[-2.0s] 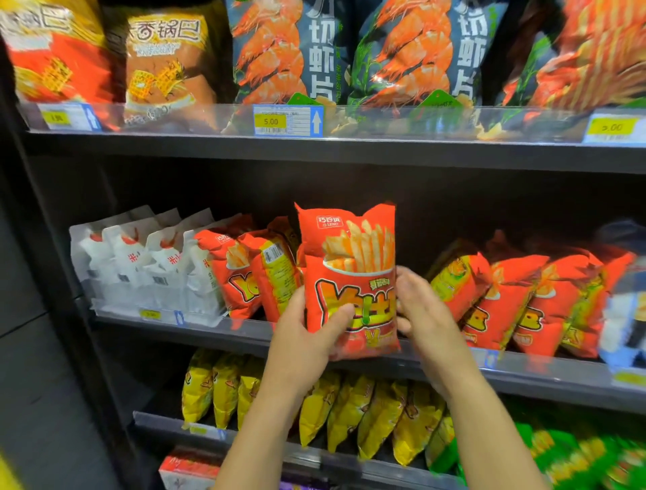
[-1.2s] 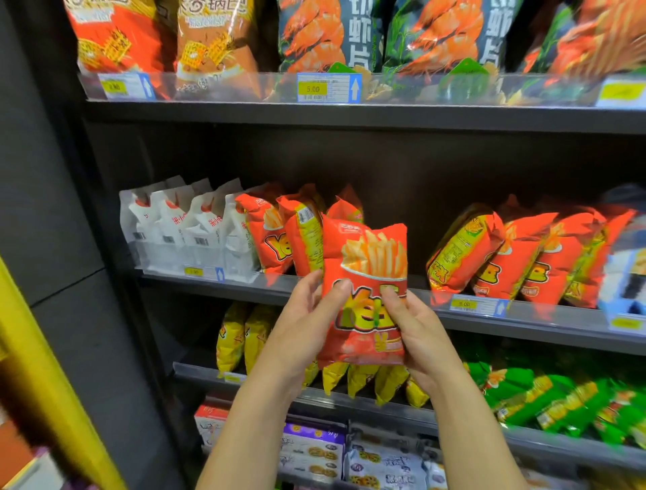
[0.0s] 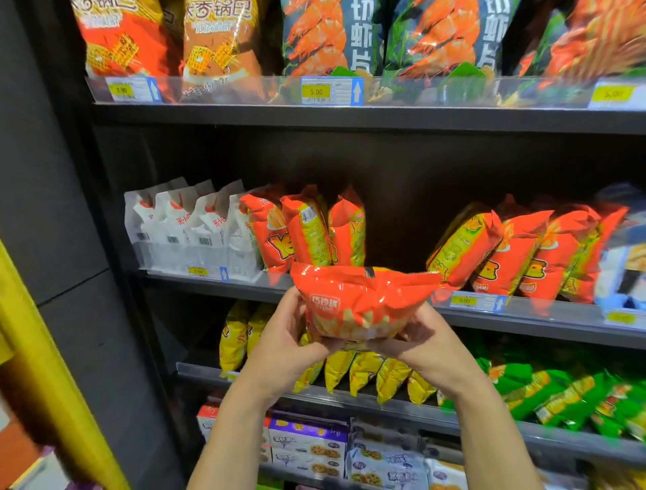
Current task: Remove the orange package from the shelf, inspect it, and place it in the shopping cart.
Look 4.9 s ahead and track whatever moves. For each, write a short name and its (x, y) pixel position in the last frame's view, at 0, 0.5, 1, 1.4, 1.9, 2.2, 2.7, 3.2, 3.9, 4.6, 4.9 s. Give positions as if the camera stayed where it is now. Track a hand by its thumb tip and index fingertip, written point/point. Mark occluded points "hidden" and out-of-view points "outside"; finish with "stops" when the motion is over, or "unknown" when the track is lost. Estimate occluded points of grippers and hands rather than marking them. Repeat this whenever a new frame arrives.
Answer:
orange fries snack bag: (361, 301) (351, 293) (353, 296) (359, 273) (322, 256) (334, 268) (394, 251) (421, 212) (407, 215) (396, 226) (403, 215)
orange fries snack bag: (463, 250) (463, 250) (463, 250) (463, 250) (463, 250) (463, 250) (463, 250) (463, 250) (466, 250) (461, 245) (469, 226)
left hand: (343, 346)/(328, 291) (334, 283)/(327, 278) (333, 267)/(343, 278) (334, 265)/(320, 241) (355, 281)/(301, 241) (346, 282)/(332, 255) (389, 271)/(374, 246) (421, 226)/(389, 210) (413, 232)/(375, 220) (408, 248)/(361, 238) (471, 249)/(431, 214)
right hand: (368, 346)/(370, 298) (367, 291)/(356, 290) (371, 268)/(357, 282) (357, 283)/(364, 266) (386, 281)/(366, 265) (385, 276)/(372, 257) (423, 265)/(409, 253) (461, 264)/(463, 225) (492, 252)/(475, 236) (486, 245)/(470, 225) (486, 229)/(476, 200)

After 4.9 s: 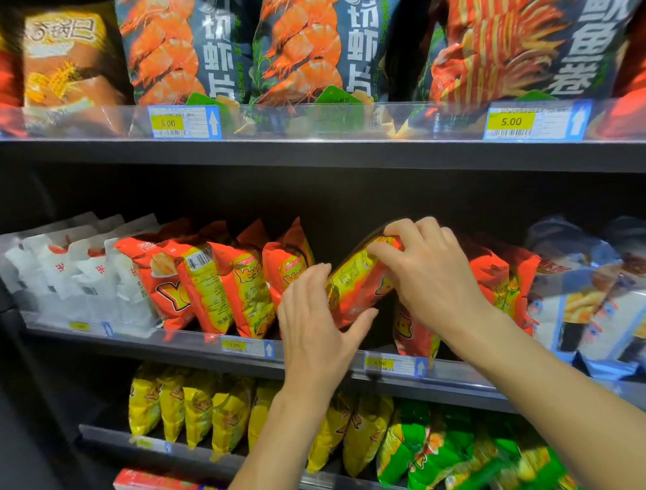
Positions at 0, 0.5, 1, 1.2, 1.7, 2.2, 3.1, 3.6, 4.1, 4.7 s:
orange fries snack bag: (360, 281) (323, 276) (273, 307) (277, 311) (338, 304) (285, 317) (319, 319) (312, 324) (312, 323) (274, 317)
left hand: (371, 307)/(324, 264) (328, 315)/(295, 275) (267, 318)/(272, 296) (267, 318)/(278, 300) (230, 284)/(279, 287) (261, 298)/(290, 301) (306, 352)/(283, 304) (303, 292)/(306, 301) (302, 267)/(307, 283) (319, 313)/(279, 264)
right hand: (394, 279)/(380, 246) (378, 263)/(383, 226) (316, 306)/(309, 292) (314, 308)/(307, 296) (372, 296)/(348, 297) (379, 288)/(333, 296) (330, 346)/(322, 322) (336, 293)/(323, 303) (334, 275)/(316, 288) (338, 289)/(318, 269)

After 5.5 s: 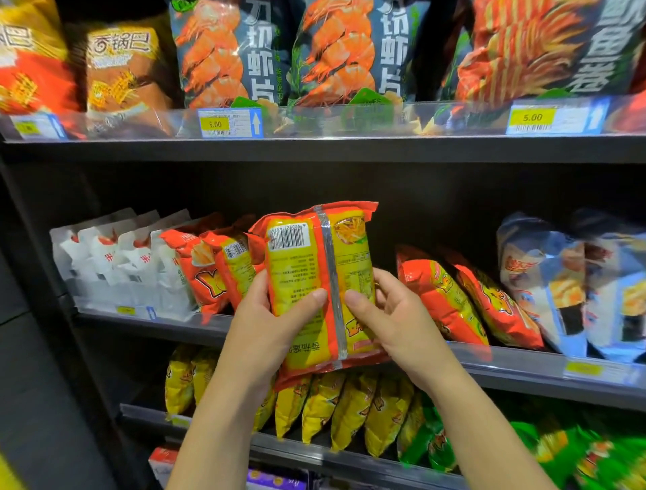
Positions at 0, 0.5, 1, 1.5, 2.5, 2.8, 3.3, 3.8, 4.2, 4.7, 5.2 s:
orange fries snack bag: (320, 290) (288, 277) (299, 273) (352, 257) (367, 254) (366, 261) (366, 259) (360, 234) stops
orange fries snack bag: (366, 287) (362, 286) (357, 284) (420, 287) (436, 283) (435, 284) (431, 275) (382, 274) (348, 281) (366, 283) (343, 287)
orange fries snack bag: (444, 298) (444, 298) (444, 298) (506, 282) (535, 282) (531, 284) (527, 283) (476, 315) stops
left hand: (323, 294)/(306, 261) (296, 278)/(266, 257) (306, 279)/(272, 256) (352, 263)/(317, 243) (371, 266)/(319, 247) (370, 278)/(318, 255) (367, 272)/(316, 254) (396, 277)/(348, 237) (364, 287)/(326, 247) (332, 260)/(331, 243) (334, 273)/(328, 260)
right hand: (346, 294)/(344, 270) (356, 309)/(366, 260) (367, 312)/(361, 273) (420, 281)/(430, 250) (431, 280)/(451, 252) (431, 283)/(451, 253) (430, 272)/(447, 240) (387, 252)/(392, 221) (398, 247)/(391, 235) (392, 269)/(363, 271) (402, 256)/(371, 259)

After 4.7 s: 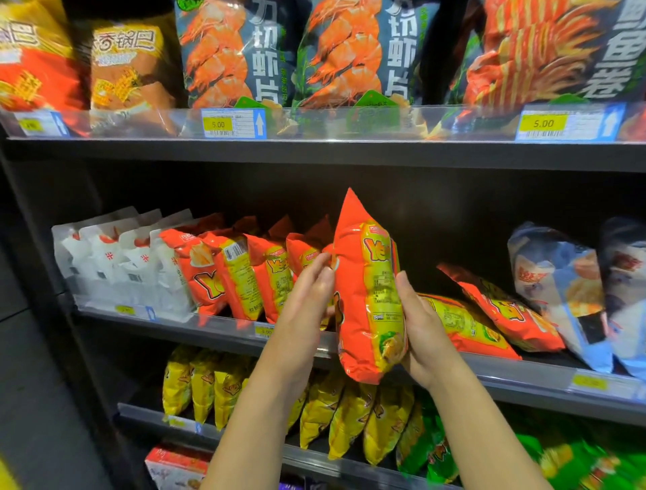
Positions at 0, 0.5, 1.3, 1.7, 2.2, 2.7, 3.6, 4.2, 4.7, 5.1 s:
orange fries snack bag: (368, 290) (344, 294) (364, 289) (366, 289) (368, 296) (387, 262) (331, 279) (321, 269) (357, 272) (388, 266)
orange fries snack bag: (462, 327) (462, 327) (462, 327) (462, 327) (462, 327) (462, 327) (462, 327) (462, 327) (461, 323) (461, 310)
left hand: (334, 265)/(333, 247) (335, 278)/(330, 265) (359, 331)/(332, 270) (361, 327)/(330, 263) (348, 262)/(360, 271) (354, 259)/(334, 225) (328, 289)/(324, 265) (329, 276)/(297, 249) (360, 281)/(323, 254) (388, 277)/(341, 250)
right hand: (395, 275)/(366, 276) (406, 263)/(374, 264) (369, 331)/(374, 285) (380, 323)/(382, 279) (381, 263)/(368, 286) (388, 258)/(390, 243) (366, 285)/(356, 260) (411, 306)/(413, 264) (397, 339)/(395, 296) (425, 343)/(427, 310)

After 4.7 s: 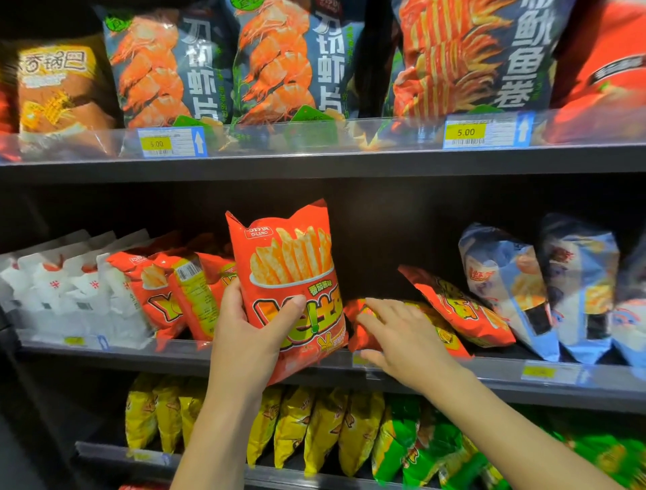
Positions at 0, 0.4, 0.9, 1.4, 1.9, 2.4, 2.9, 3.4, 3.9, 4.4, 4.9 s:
orange fries snack bag: (290, 288) (313, 280) (357, 271) (353, 281) (353, 283) (365, 285) (358, 287) stops
orange fries snack bag: (406, 327) (408, 314) (457, 300) (464, 295) (466, 292) (479, 280) (486, 330) (404, 372) (403, 367) (489, 364) (526, 358)
left hand: (302, 294)/(269, 269) (330, 289)/(288, 264) (376, 277)/(330, 258) (379, 302)/(330, 290) (375, 305)/(320, 283) (376, 292)/(322, 278) (391, 291)/(370, 290) (372, 320)/(370, 312) (294, 304)/(338, 311) (453, 297)/(421, 287) (435, 320)/(433, 322)
right hand: (355, 347)/(353, 304) (384, 348)/(384, 315) (430, 298)/(431, 273) (434, 293)/(437, 271) (435, 287)/(439, 267) (446, 247)/(448, 231) (473, 255)/(454, 254) (431, 284)/(401, 291) (432, 318)/(402, 320) (467, 291)/(435, 293) (562, 310)/(487, 310)

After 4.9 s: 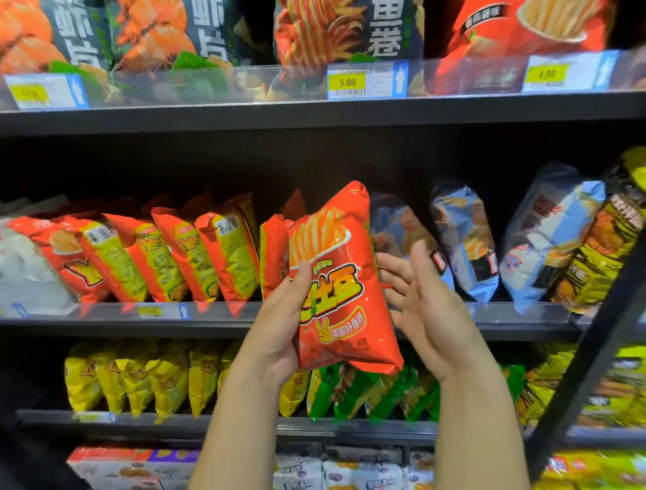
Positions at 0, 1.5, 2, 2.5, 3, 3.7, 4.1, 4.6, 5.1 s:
orange fries snack bag: (340, 283) (351, 291) (362, 270) (312, 261) (324, 270) (261, 249) (254, 246) (273, 244) (328, 256)
orange fries snack bag: (410, 271) (410, 271) (410, 271) (410, 271) (410, 271) (410, 271) (339, 281) (349, 275) (377, 277)
left hand: (315, 265)/(329, 270) (335, 254)/(347, 267) (339, 249)/(321, 226) (342, 265)/(309, 227) (321, 275)/(316, 247) (275, 248)/(249, 228) (269, 248)/(237, 229) (290, 246)/(257, 227) (346, 264)/(313, 236)
right hand: (414, 248)/(368, 256) (358, 251)/(348, 254) (361, 252)/(365, 240) (400, 246)/(358, 241) (361, 264)/(347, 253) (349, 278)/(362, 240) (355, 282)/(340, 248) (364, 277)/(355, 267) (381, 267)/(367, 254)

